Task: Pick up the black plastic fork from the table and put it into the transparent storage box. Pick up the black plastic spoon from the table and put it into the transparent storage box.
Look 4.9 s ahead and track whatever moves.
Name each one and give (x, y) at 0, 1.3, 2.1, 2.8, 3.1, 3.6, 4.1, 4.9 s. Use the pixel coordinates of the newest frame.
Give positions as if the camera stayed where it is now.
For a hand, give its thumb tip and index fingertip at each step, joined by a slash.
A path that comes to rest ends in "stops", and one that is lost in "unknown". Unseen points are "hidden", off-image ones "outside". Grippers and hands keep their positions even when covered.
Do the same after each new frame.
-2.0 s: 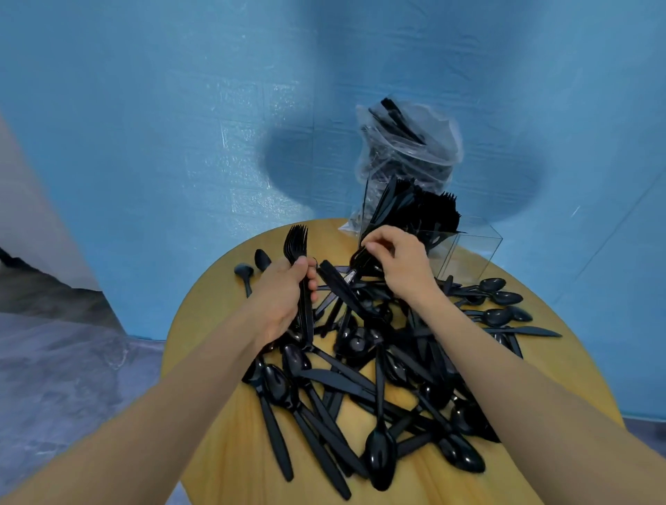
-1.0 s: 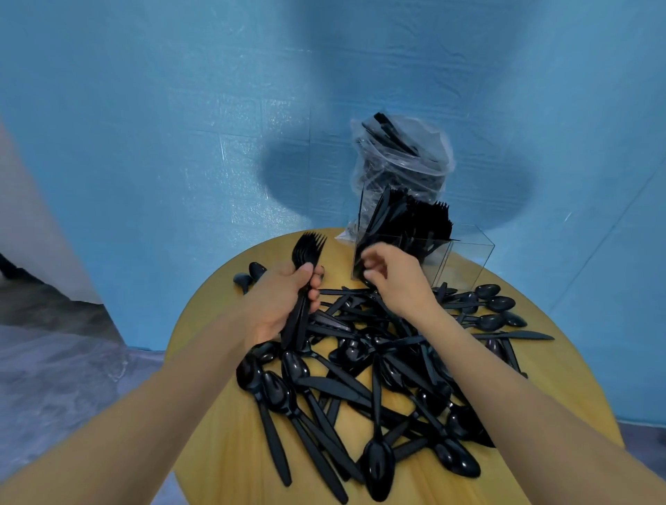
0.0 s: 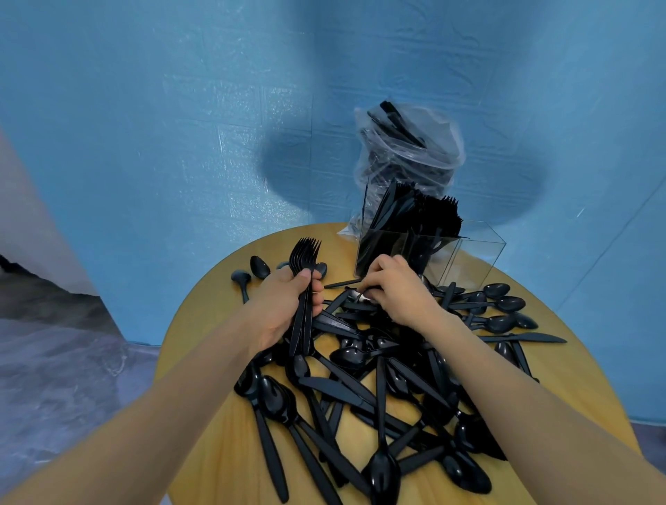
bunch of black plastic forks: (303, 294) (464, 229) (434, 226) hidden hidden hidden hidden hidden
pile of black plastic cutlery: (380, 375) (380, 375) (380, 375) (371, 351) (370, 346) (374, 349) (374, 356) (370, 352)
left hand: (308, 270)/(323, 275) (414, 225)/(420, 217) (396, 253)/(422, 222) (311, 344)/(306, 315) (301, 358)/(293, 318) (297, 360)/(298, 336) (297, 354)/(293, 325) (301, 359)/(293, 323)
right hand: (363, 289)/(354, 286) (483, 210)/(482, 204) (445, 220)/(443, 210) (388, 341)/(392, 308) (329, 380)/(334, 334) (395, 352)/(378, 343) (372, 307)/(379, 290) (398, 315)/(394, 298)

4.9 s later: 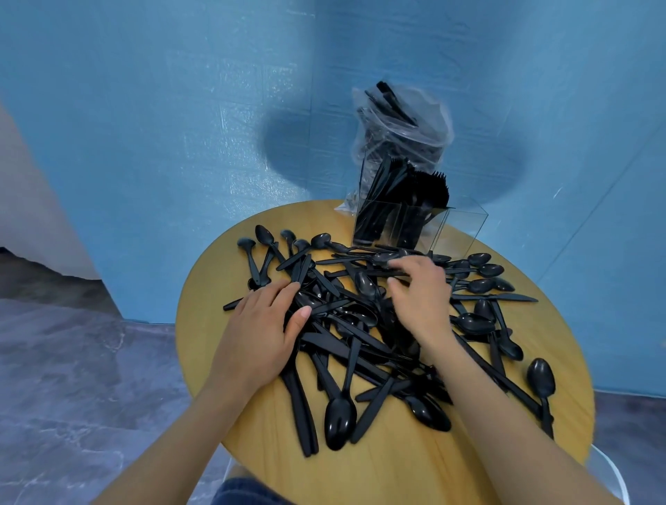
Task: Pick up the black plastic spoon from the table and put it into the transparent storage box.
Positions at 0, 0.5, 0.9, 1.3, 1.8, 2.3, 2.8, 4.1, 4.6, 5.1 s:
pile of black plastic cutlery: (364, 318) (364, 317) (371, 319) (381, 318) (380, 311) (365, 311) (368, 314) (360, 316) stops
black plastic knife: (499, 298) (499, 298) (499, 298) (499, 298) (499, 298) (470, 287) (495, 295) (490, 250) (470, 255) (422, 253)
black plastic spoon: (545, 404) (545, 404) (545, 404) (504, 413) (491, 396) (520, 387) stops
left hand: (307, 305)/(297, 280) (308, 303)/(297, 280) (327, 304)/(314, 287) (409, 351)/(391, 308) (405, 319)/(393, 303) (455, 284)/(455, 275) (498, 291)/(497, 285) (473, 252)/(479, 263) (458, 259)/(471, 271) (409, 260)/(416, 273)
right hand: (391, 274)/(387, 260) (370, 290)/(365, 280) (466, 309)/(457, 301) (472, 349)/(475, 325) (479, 330)/(443, 315) (506, 293)/(481, 278) (516, 304)/(511, 300) (548, 232)/(567, 227) (502, 216)/(512, 210) (454, 304)/(469, 312)

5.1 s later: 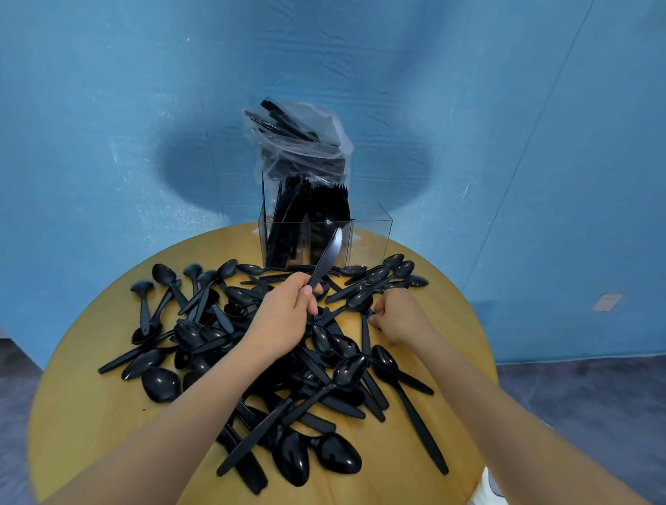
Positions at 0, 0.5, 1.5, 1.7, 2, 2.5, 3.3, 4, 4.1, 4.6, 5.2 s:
black plastic knife: (321, 271) (353, 266) (356, 275) (351, 273) (318, 260) (333, 267) (352, 269) (271, 255) (265, 256) (261, 260) (271, 264)
black plastic knife: hidden (413, 279) (367, 264) (356, 270) hidden hidden hidden hidden hidden hidden hidden
left hand: (304, 281)/(317, 292) (335, 272)/(351, 280) (342, 278)/(362, 281) (339, 284)/(357, 290) (306, 269)/(321, 277) (318, 275)/(332, 283) (336, 277)/(349, 283) (257, 267)/(267, 277) (250, 268)/(261, 278) (247, 274)/(258, 285) (258, 276)/(266, 286)
right hand: (369, 315)/(380, 322) (438, 260)/(433, 266) (376, 234)/(381, 225) (357, 239)/(362, 225) (385, 271)/(381, 263) (393, 296)/(391, 295) (410, 289)/(415, 284) (314, 273)/(314, 268) (301, 284)/(302, 274) (321, 277)/(319, 270) (337, 313)/(345, 316)

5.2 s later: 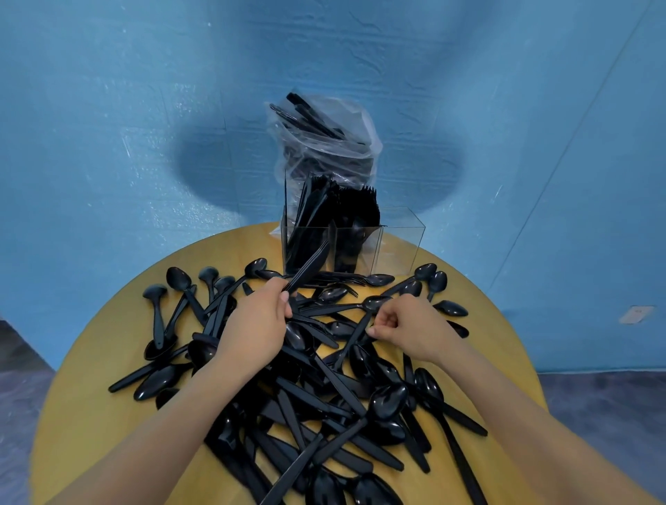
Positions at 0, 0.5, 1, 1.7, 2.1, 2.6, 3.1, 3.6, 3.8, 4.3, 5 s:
pile of black plastic cutlery: (307, 370) (307, 370) (307, 370) (307, 370) (307, 370) (307, 370) (307, 370) (307, 370) (307, 370) (307, 370) (292, 377)
black plastic knife: (301, 277) (318, 285) (322, 287) (322, 277) (323, 278) (345, 297) (343, 254) (332, 211) (330, 185) (300, 217) hidden
black plastic knife: hidden hidden (372, 351) (369, 264) (353, 281) (349, 293) (346, 251) (334, 209) (332, 184) (302, 217) hidden
left hand: (283, 286)/(291, 298) (298, 297)/(306, 307) (300, 298)/(309, 307) (306, 287)/(322, 295) (305, 292)/(325, 297) (336, 303)/(361, 307) (332, 263)/(359, 266) (316, 225)/(326, 220) (281, 215)/(282, 203) (282, 238)/(293, 216) (290, 315)/(294, 292)
right hand: (365, 328)/(374, 332) (365, 349)/(368, 342) (352, 337)/(368, 332) (376, 234)/(381, 231) (378, 245)/(357, 247) (370, 241)/(370, 243) (362, 210)/(350, 221) (350, 179)/(345, 190) (367, 145)/(361, 152) (309, 187)/(317, 178) (350, 276)/(344, 272)

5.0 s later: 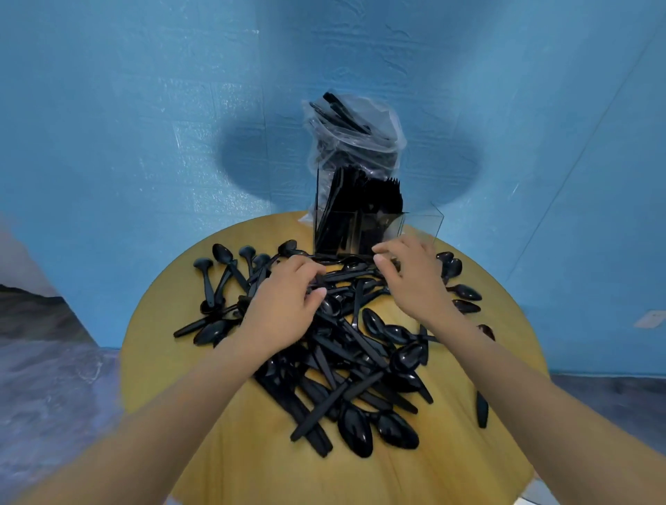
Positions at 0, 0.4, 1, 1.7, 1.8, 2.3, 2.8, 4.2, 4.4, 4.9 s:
black plastic knife: hidden hidden hidden hidden hidden hidden hidden (352, 309) (344, 284) (309, 311)
left hand: (325, 281)/(327, 264) (364, 395)/(355, 344) (339, 372)/(344, 346) (349, 388)/(353, 374) (350, 388)/(354, 374) (342, 381)/(346, 376) (338, 376)/(344, 363) (341, 307)/(341, 302) (326, 291)/(325, 300) (288, 335)/(291, 357)
right hand: (377, 252)/(371, 249) (390, 351)/(388, 336) (445, 302)/(439, 292) (428, 324)/(416, 315) (426, 322)/(417, 313) (393, 330)/(393, 319) (405, 315)/(396, 314) (420, 311)/(419, 308) (460, 295)/(456, 297) (364, 361)/(366, 335)

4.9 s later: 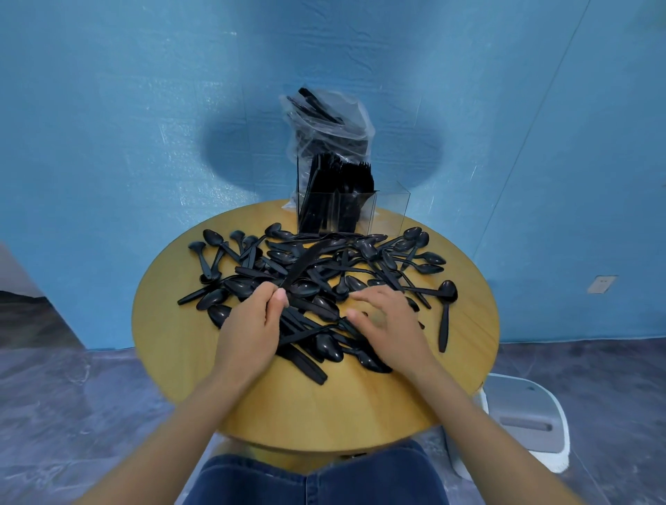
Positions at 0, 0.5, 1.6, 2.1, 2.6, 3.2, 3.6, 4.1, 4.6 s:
black plastic knife: (298, 269) (276, 267) (285, 270) (283, 271) (289, 271) (327, 214) (356, 215) (341, 195) (322, 161)
black plastic knife: hidden hidden hidden hidden (325, 278) (355, 244) (365, 217) (345, 195) (326, 162)
left hand: (281, 288)/(284, 308) (265, 293)/(272, 308) (267, 294)/(276, 306) (266, 294)/(277, 304) (270, 294)/(280, 307) (308, 230)/(320, 228) (339, 234)/(348, 239) (321, 218)/(327, 195) (302, 178)/(315, 168)
right hand: (346, 308)/(347, 289) (366, 293)/(362, 280) (321, 278)/(323, 287) (306, 282)/(325, 280) (330, 284)/(336, 282) (372, 242)/(370, 241) (372, 206)/(378, 199) (353, 181)/(355, 179) (340, 148)/(343, 140)

